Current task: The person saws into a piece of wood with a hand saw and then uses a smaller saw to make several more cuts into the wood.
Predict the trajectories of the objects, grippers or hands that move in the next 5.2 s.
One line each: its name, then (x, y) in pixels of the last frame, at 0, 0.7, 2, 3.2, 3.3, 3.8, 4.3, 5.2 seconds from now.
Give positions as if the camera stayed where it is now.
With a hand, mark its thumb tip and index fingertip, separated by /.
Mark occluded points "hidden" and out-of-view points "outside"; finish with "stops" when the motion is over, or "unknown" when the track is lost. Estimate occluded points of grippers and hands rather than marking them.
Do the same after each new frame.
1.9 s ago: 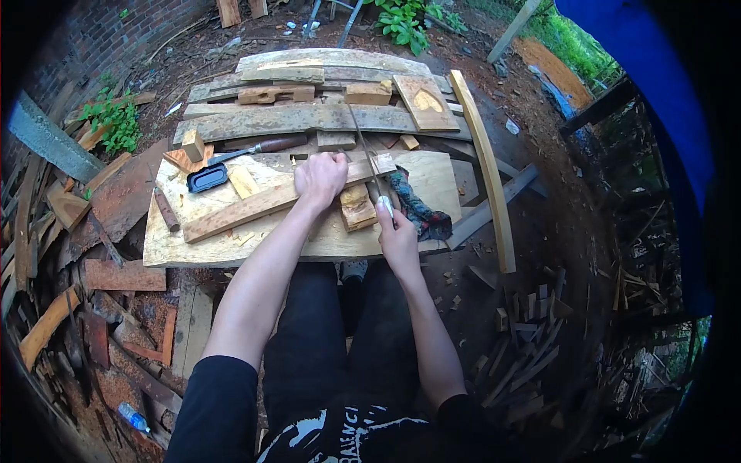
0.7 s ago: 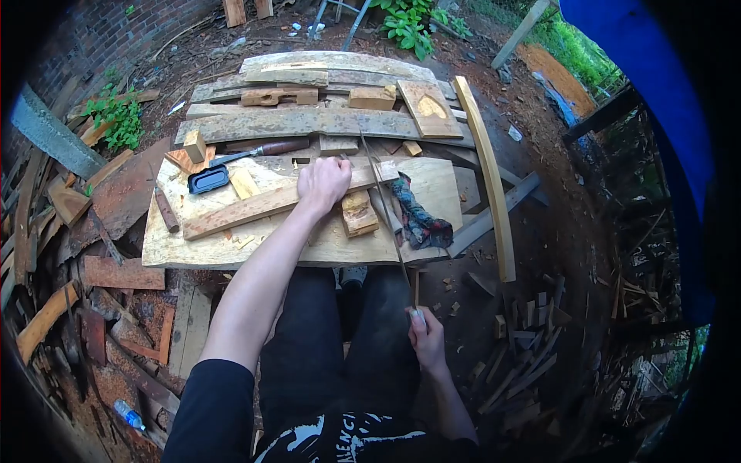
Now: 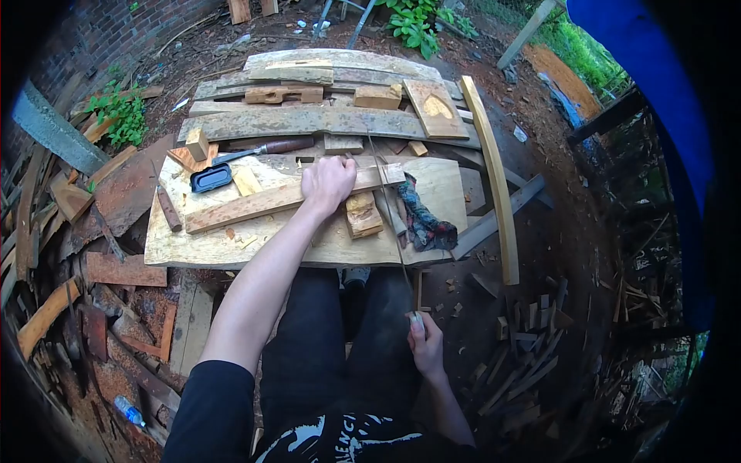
hand saw: (396, 231) (393, 216) (385, 195) (386, 198) (389, 209) (382, 182) (385, 187) (379, 172)
right hand: (416, 319)/(406, 317) (409, 305)/(402, 304) (397, 256)/(392, 267) (400, 270)/(394, 278) (408, 295)/(401, 299) (401, 241)/(389, 251) (402, 249)/(394, 262) (392, 218)/(383, 231)

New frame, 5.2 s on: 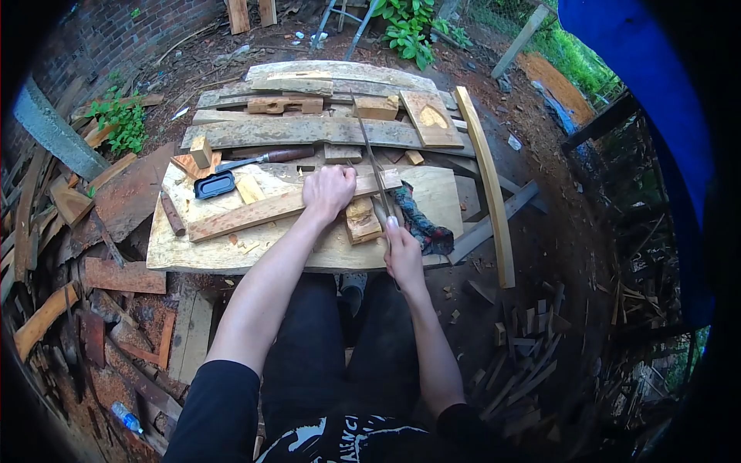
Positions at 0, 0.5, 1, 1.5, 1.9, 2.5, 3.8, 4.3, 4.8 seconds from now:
hand saw: (377, 179) (393, 228) (383, 186) (381, 193) (386, 199) (396, 231) (401, 221) (382, 193) (384, 210)
right hand: (391, 223)/(382, 237) (413, 311)/(406, 321) (391, 232)/(384, 250) (394, 253)/(390, 268) (408, 261)/(394, 275) (418, 318)/(411, 328) (442, 290)/(423, 305) (392, 261)/(388, 268) (402, 287)/(389, 294)

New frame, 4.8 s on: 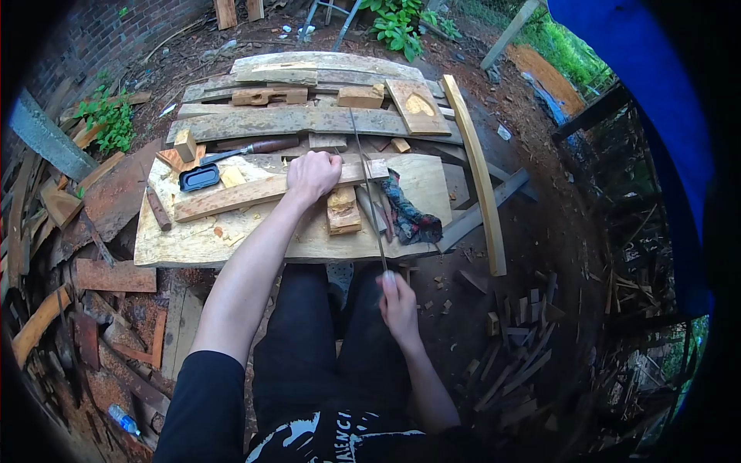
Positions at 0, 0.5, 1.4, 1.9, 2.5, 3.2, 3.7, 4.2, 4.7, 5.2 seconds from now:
hand saw: (369, 197) (368, 167) (384, 154) (392, 169) (381, 192) (386, 178) (372, 186) (364, 159) (366, 168) (373, 208)
left hand: (336, 157)/(325, 169) (337, 156)/(325, 169) (333, 155)/(323, 166) (338, 166)/(328, 172) (340, 177)/(330, 180) (339, 172)/(331, 176) (336, 154)/(323, 164) stops
right hand: (389, 275)/(376, 283) (378, 233)/(365, 244) (392, 247)/(379, 243) (399, 256)/(382, 254) (397, 261)/(382, 265) (399, 262)/(382, 263) (389, 263)/(375, 264) (376, 221)/(366, 236) (379, 229)/(362, 239) (389, 298)/(376, 303)

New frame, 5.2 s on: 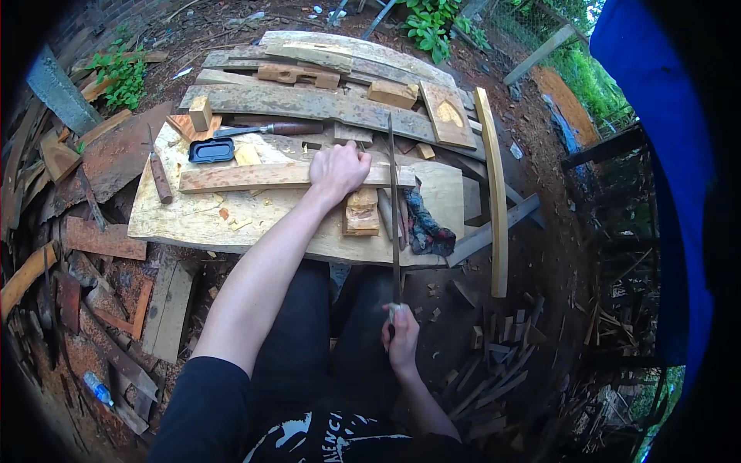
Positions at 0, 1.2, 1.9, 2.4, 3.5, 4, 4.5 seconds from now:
hand saw: (395, 214) (396, 173) (396, 234) (397, 163) (399, 231) (392, 175) (394, 178)
left hand: (363, 155)/(349, 155) (362, 153)/(349, 148) (361, 155)/(345, 151) (359, 152)/(346, 150) (381, 183)/(360, 159) stops
right hand: (398, 308)/(383, 311) (397, 221)/(386, 241) (401, 315)/(388, 319) (399, 224)/(384, 238) (416, 321)/(398, 328) (403, 229)/(387, 245) (411, 222)/(392, 245)

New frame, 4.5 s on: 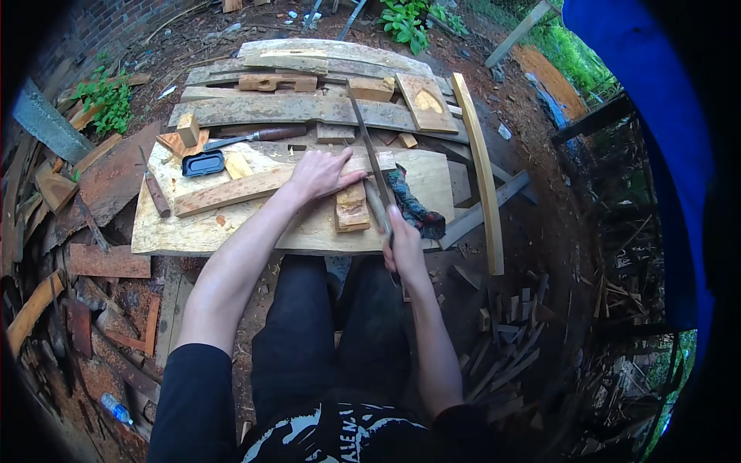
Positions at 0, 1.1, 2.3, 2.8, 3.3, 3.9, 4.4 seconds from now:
hand saw: (375, 168) (384, 214) (377, 177) (376, 172) (389, 219) (387, 204) (374, 166)
right hand: (396, 208)/(381, 232) (402, 303)/(395, 314) (390, 237)/(383, 252) (395, 220)/(379, 237) (416, 304)/(402, 315) (413, 289)/(400, 301) (390, 219)/(380, 235)

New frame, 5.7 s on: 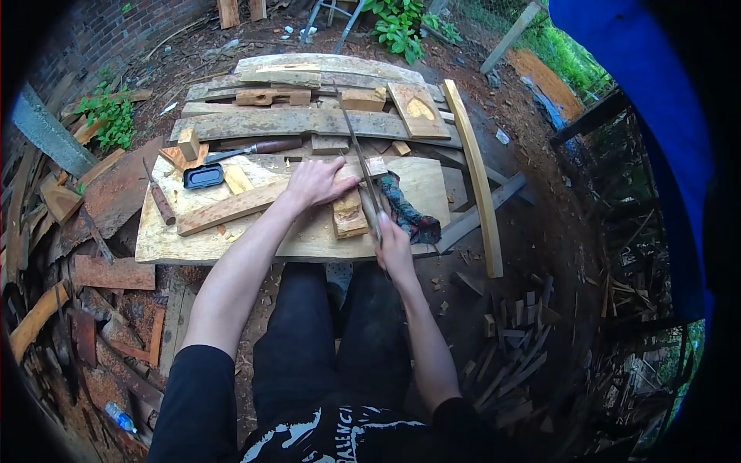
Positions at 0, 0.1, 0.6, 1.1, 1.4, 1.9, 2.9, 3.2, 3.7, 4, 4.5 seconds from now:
hand saw: (362, 162) (361, 158) (376, 209) (377, 215) (381, 225) (371, 193) (373, 200) (367, 178) (378, 213) (365, 170) (378, 224)
right hand: (384, 216)/(373, 234) (381, 213)/(373, 232) (402, 288)/(393, 301) (397, 298)/(391, 311) (403, 319)/(396, 322) (391, 267)/(380, 275) (397, 275)/(382, 284) (380, 232)/(371, 247) (401, 295)/(389, 307) (377, 220)/(372, 239) (399, 307)/(391, 319)

